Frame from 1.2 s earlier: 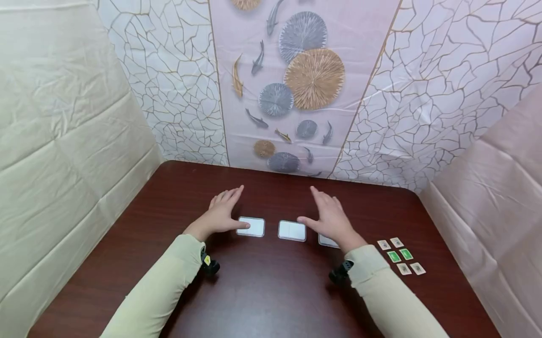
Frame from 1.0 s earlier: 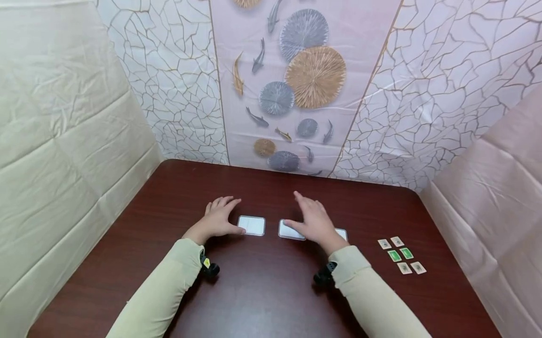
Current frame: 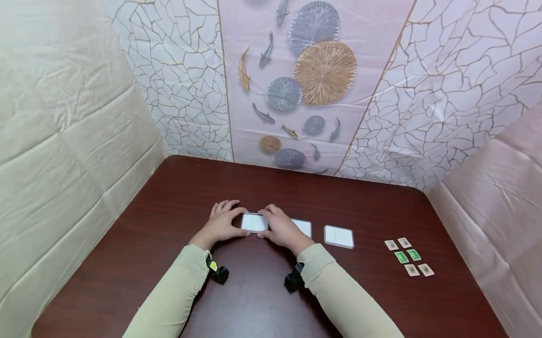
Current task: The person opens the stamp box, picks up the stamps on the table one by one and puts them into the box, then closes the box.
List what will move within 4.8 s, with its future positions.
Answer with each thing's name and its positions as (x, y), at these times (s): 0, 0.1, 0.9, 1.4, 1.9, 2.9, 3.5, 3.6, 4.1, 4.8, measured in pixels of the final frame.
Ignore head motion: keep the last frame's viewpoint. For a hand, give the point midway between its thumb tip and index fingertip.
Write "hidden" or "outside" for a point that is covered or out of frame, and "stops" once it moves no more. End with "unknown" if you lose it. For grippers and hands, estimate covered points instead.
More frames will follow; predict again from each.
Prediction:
clear plastic box lid: (255, 223) (255, 222) (261, 210) (260, 202) stops
clear plastic box lid: (301, 227) (301, 227) (301, 227) (301, 227) (301, 227) (301, 227) (300, 230) (300, 230) (300, 220) (298, 211)
left hand: (255, 221) (255, 221) (255, 222) (255, 222) (255, 221) (278, 223) (292, 227) stops
right hand: (263, 222) (263, 222) (270, 210) (268, 203) (267, 203) (305, 224) (306, 227) (306, 228) (309, 222) (305, 212)

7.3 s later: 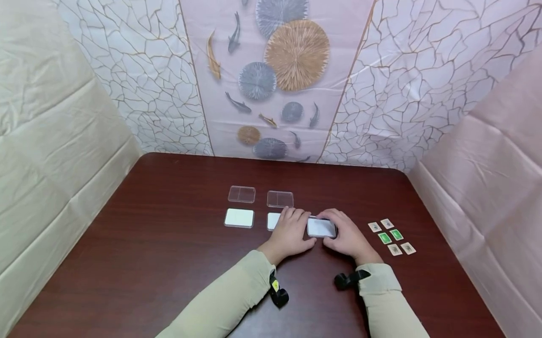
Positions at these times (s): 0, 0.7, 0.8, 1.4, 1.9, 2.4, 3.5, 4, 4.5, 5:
clear plastic box lid: (322, 226) (328, 209) (326, 207) (319, 200) stops
left hand: (317, 225) (315, 225) (315, 225) (315, 225) (313, 218) (304, 211) (318, 225) stops
right hand: (325, 227) (334, 212) (333, 210) (325, 203) (332, 199) (331, 204) (378, 217) (379, 225) stops

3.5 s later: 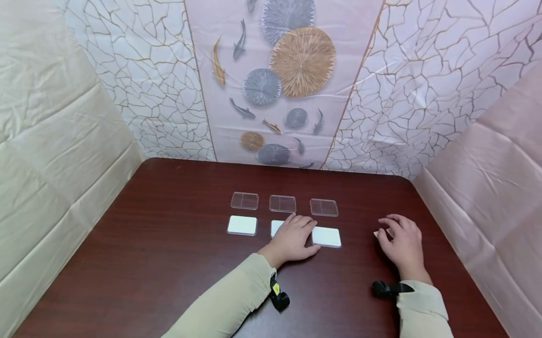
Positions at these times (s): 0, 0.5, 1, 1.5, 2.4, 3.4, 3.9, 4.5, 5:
pale pink stamp: (378, 234) (380, 235) (380, 234) (379, 233) (351, 224) (324, 233) (320, 234) stops
right hand: (384, 224) (385, 232) (383, 231) (384, 229) (356, 220) (327, 228) (325, 232) (357, 221) (399, 228)

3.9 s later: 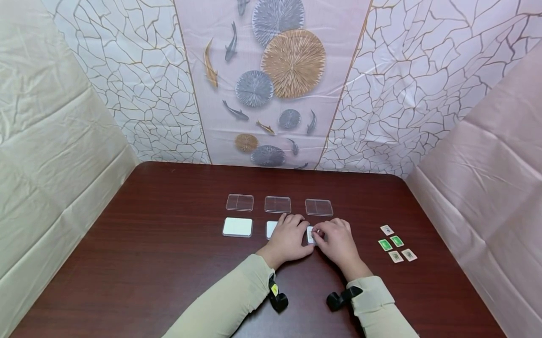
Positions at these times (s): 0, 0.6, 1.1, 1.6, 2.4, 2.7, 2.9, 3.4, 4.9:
pale pink stamp: (387, 230) (387, 230) (386, 229) (386, 229) (377, 228) (372, 227) (371, 226) (356, 224) (328, 233)
right hand: (319, 232) (351, 220) (392, 226) (392, 228) (382, 227) (379, 227) (376, 227) (361, 219) (330, 233)

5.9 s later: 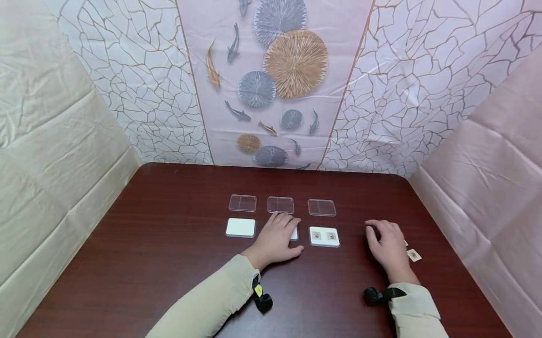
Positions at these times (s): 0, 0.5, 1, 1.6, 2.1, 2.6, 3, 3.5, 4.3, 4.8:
green stamp: (388, 245) (388, 245) (388, 244) (386, 243) (371, 232) (331, 224) (300, 225) (277, 230) stops
left hand: (305, 232) (287, 228) (281, 228) stops
right hand: (371, 224) (397, 238) (394, 242) (389, 242) (376, 230) (337, 223) (307, 223) (284, 226) (281, 223) (294, 215)

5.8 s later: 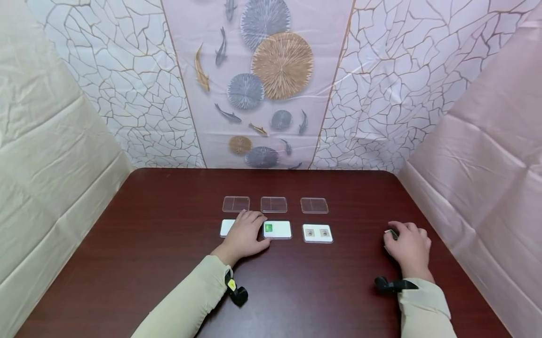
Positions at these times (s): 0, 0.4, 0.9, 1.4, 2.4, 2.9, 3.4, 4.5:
green stamp: (391, 234) (391, 234) (388, 234) (371, 224) (313, 219) (287, 223) (282, 225) (282, 227)
right hand: (393, 227) (395, 233) (395, 229) (377, 216) (320, 213) (293, 218) (285, 221) (287, 221)

